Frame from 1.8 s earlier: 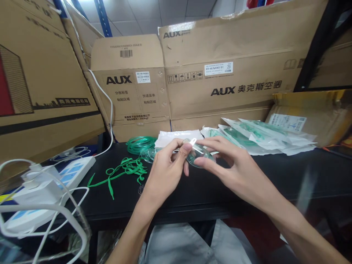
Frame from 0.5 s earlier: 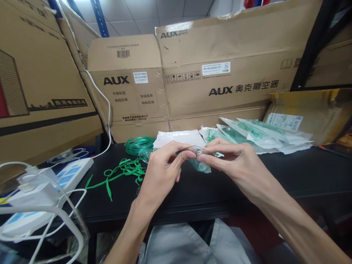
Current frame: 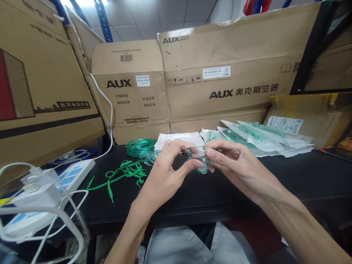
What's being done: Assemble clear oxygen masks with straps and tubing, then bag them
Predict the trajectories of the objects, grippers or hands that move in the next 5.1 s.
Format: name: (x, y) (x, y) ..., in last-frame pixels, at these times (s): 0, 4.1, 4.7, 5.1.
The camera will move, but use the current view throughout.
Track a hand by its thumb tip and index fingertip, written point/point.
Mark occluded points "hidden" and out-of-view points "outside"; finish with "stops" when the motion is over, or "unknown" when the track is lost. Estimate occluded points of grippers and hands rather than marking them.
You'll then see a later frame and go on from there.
clear oxygen mask: (199, 159) (191, 175) stops
green elastic strap: hidden (177, 150) (172, 175) (178, 178)
left hand: (201, 159)/(197, 158) (175, 134)/(171, 134) (173, 162)/(169, 167) (179, 173)/(175, 180)

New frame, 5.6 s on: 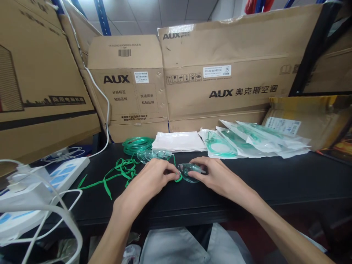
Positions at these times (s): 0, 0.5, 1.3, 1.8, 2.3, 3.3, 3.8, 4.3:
clear oxygen mask: (190, 172) (204, 144) (194, 151) (194, 150) (194, 149) (193, 151) (203, 165) (200, 172)
green elastic strap: (178, 173) (177, 172) (179, 170) (176, 170) (177, 170) (178, 182) (176, 167) (182, 165)
left hand: (178, 175)/(181, 178) (182, 165)/(187, 161) (186, 159)/(186, 160) (186, 158)/(185, 159) (186, 157)/(186, 160) (192, 154)/(193, 163) (184, 158)/(187, 156) (186, 161)/(180, 171)
right hand: (189, 172)/(188, 165) (215, 137)/(206, 140) (198, 151)/(197, 147) (198, 151)/(196, 146) (197, 151)/(197, 145) (194, 159)/(192, 158) (204, 153)/(203, 158) (202, 159)/(204, 165)

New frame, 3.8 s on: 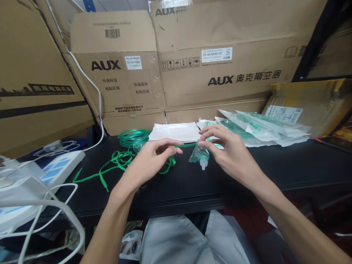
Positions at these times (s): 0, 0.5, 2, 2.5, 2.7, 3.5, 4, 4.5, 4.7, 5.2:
clear oxygen mask: (200, 155) (197, 162) (189, 170) (185, 169) (188, 166) (196, 166) (200, 167) (201, 166) (199, 161) (201, 155)
green elastic strap: (172, 158) (179, 156) (196, 156) (182, 163) (184, 163) (183, 163) (184, 167) (184, 168) (185, 169) (189, 167)
left hand: (181, 148)/(183, 146) (182, 151)/(177, 161) (189, 164)/(190, 161) (185, 154)/(186, 158) (188, 151)/(188, 155) (159, 158)/(166, 159) (169, 163)/(170, 167) (168, 163)/(169, 167) (169, 165)/(168, 168) (169, 152)/(174, 151)
right hand: (202, 142)/(200, 147) (200, 149)/(201, 155) (213, 149)/(216, 155) (194, 151)/(193, 146) (186, 164)/(182, 149) (195, 173)/(188, 153) (201, 176)/(189, 155) (205, 177)/(190, 153) (205, 172)/(192, 150) (207, 164)/(199, 150)

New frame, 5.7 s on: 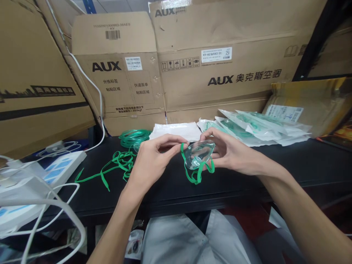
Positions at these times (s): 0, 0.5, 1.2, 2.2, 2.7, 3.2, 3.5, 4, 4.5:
clear oxygen mask: (199, 154) (199, 154) (198, 160) (191, 153) (188, 154) (181, 156) (177, 155) (183, 159) (190, 148)
green elastic strap: (195, 172) (195, 174) (187, 175) (185, 155) (187, 150) (188, 145) (188, 143) (184, 167) (183, 155)
left hand: (187, 146)/(188, 144) (187, 148)/(190, 145) (187, 150)/(195, 150) (197, 153)/(196, 146) (188, 152)/(190, 146) (182, 152)/(185, 145) (179, 152)/(181, 145) (186, 149)/(186, 150) (184, 136)/(182, 138)
right hand: (204, 167)/(204, 146) (201, 165)/(202, 146) (198, 147)/(189, 149) (200, 145)/(196, 148) (205, 139)/(203, 142) (213, 134)/(211, 137) (218, 130)/(216, 132) (197, 143)/(196, 143) (189, 144)/(190, 139)

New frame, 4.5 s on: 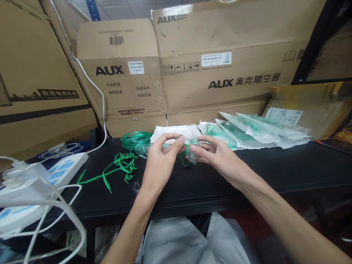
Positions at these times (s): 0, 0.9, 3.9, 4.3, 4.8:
clear oxygen mask: (191, 150) (202, 145) hidden (211, 154) (211, 153)
green elastic strap: (185, 157) (199, 160) hidden (213, 164) (207, 147)
left hand: (186, 138)/(184, 141) (174, 144)/(176, 150) (164, 169)/(166, 172) (170, 167)/(169, 159) (166, 168)/(170, 160)
right hand: (191, 147)/(191, 142) (202, 151)/(197, 140) unknown

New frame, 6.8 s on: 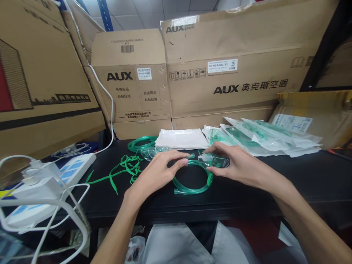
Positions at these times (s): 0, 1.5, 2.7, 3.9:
clear oxygen mask: (215, 159) (211, 162) (210, 165) (207, 164)
left hand: (188, 160)/(192, 157) (195, 160)/(198, 160) (192, 158)/(197, 160) (190, 163)/(192, 174)
right hand: (208, 168)/(207, 156) (203, 165)/(200, 154) (205, 158)/(218, 173) (203, 167)/(200, 163)

